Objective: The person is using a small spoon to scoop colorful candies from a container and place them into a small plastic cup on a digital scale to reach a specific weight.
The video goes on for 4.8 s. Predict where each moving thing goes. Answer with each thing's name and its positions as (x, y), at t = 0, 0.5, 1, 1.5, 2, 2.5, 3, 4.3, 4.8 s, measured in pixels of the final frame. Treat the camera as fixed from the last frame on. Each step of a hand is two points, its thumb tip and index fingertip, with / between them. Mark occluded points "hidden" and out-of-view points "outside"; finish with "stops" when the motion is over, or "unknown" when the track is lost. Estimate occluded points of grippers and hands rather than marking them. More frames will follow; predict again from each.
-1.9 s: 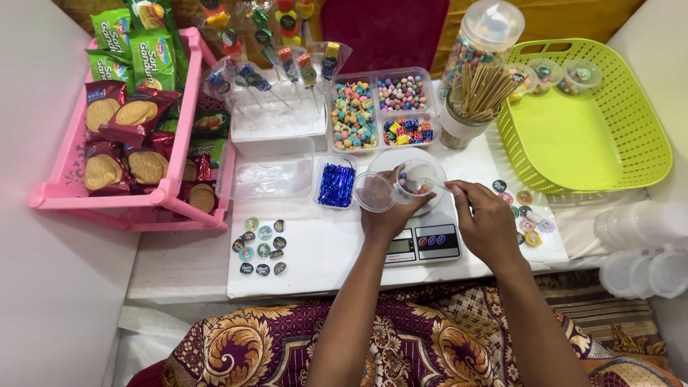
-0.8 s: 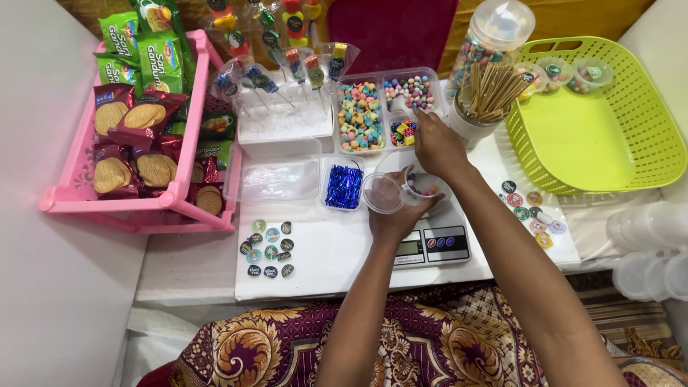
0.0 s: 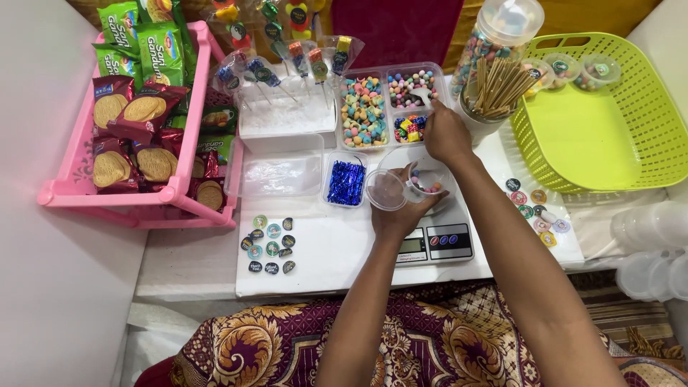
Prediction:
small white plastic spoon: (426, 99) (440, 89) (430, 95) (428, 94) (430, 93) (423, 88) (424, 87) (412, 94) (412, 98)
right hand: (433, 115)/(433, 104) (443, 113)/(447, 101) (439, 110)/(437, 111) (438, 98)/(437, 109) (437, 96)/(439, 102) (430, 100)/(426, 108) (429, 107)/(431, 113) (423, 105)/(430, 109) (429, 109)/(429, 119)

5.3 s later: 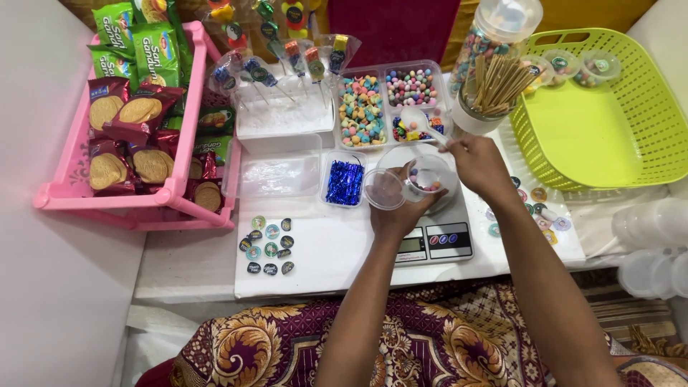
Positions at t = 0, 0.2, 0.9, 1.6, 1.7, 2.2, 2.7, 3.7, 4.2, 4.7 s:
small white plastic spoon: (429, 129) (449, 159) (448, 188) (451, 180) (451, 181) (455, 177) (457, 183) (459, 183) (472, 147) (450, 150)
right hand: (454, 146)/(447, 154) (475, 175)/(464, 180) (478, 201)/(477, 213) (471, 187)/(474, 184) (474, 187)/(474, 185) (481, 184)/(482, 187) (482, 183)/(472, 178) (482, 180)/(473, 177) (496, 165)/(491, 151) (466, 161)/(463, 158)

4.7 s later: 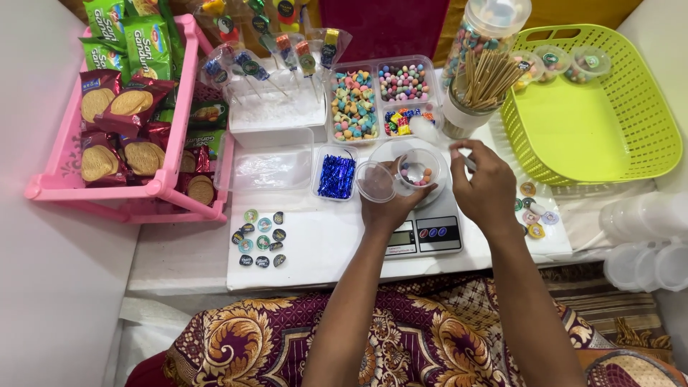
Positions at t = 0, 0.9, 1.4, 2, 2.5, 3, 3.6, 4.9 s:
small white plastic spoon: (440, 142) (414, 89) (410, 86) (409, 90) (406, 88) (419, 101) (443, 165) (439, 173)
right hand: (455, 154)/(452, 150) (425, 108)/(423, 96) (422, 106)/(418, 95) (417, 103)/(414, 96) (414, 97)/(413, 91) (430, 110)/(428, 102) (464, 179)/(457, 168) (467, 182)/(459, 179)

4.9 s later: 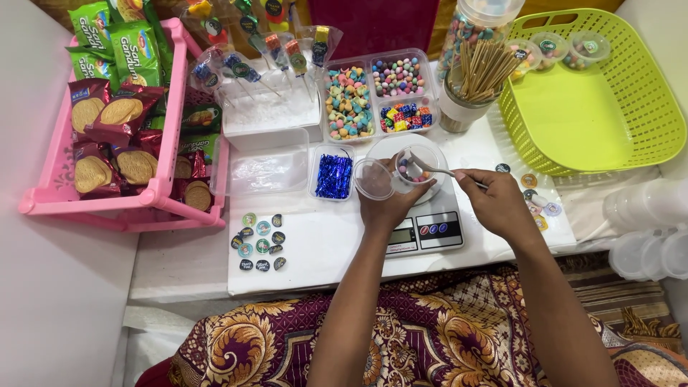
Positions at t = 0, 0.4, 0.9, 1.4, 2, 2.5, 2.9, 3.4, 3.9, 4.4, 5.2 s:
small white plastic spoon: (434, 170) (442, 168) (441, 170) (443, 170) (448, 164) (455, 148) (423, 113) (403, 92) (401, 93) (405, 93) (445, 139)
right hand: (463, 179)/(455, 176) (468, 172)/(463, 177) (466, 175)/(467, 179) (471, 176)/(470, 178) (477, 172)/(475, 175) (489, 156)/(477, 165) (441, 121)/(448, 127) (419, 101)/(423, 104) (416, 101)/(419, 113) (422, 100)/(417, 114) (471, 155)/(467, 164)

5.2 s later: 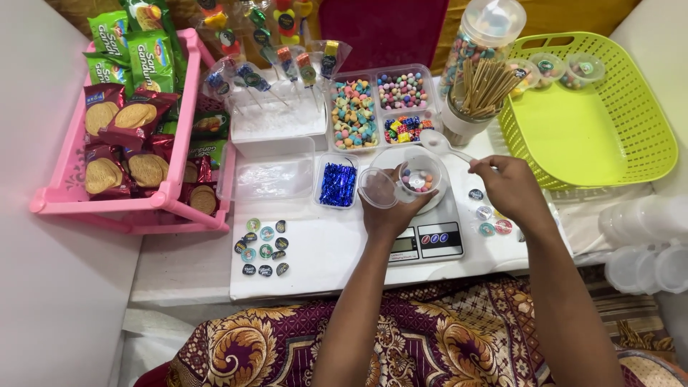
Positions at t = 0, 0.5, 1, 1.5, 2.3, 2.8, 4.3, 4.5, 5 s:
small white plastic spoon: (451, 151) (449, 182) (442, 186) (461, 175) (417, 112) (405, 104) (406, 104) (405, 105) (450, 168)
right hand: (477, 166)/(472, 174) (472, 199)/(471, 206) (467, 201)/(463, 200) (483, 193)/(491, 189) (434, 123)/(434, 123) (421, 110)/(421, 121) (425, 113)/(421, 126) (427, 117)/(421, 127) (477, 179)/(472, 184)

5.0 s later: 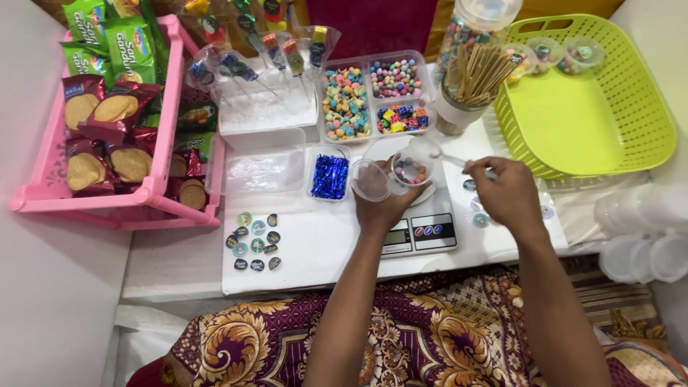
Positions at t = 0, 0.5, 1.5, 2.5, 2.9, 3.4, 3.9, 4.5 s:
small white plastic spoon: (446, 158) (442, 172) (444, 171) (450, 140) (430, 110) (404, 88) (401, 92) (422, 107)
right hand: (473, 170)/(468, 175) (467, 180)/(467, 181) (460, 178)/(463, 172) (476, 161)/(467, 151) (449, 129)/(444, 118) (419, 105)/(417, 99) (418, 99)/(414, 102) (451, 118)/(438, 119)

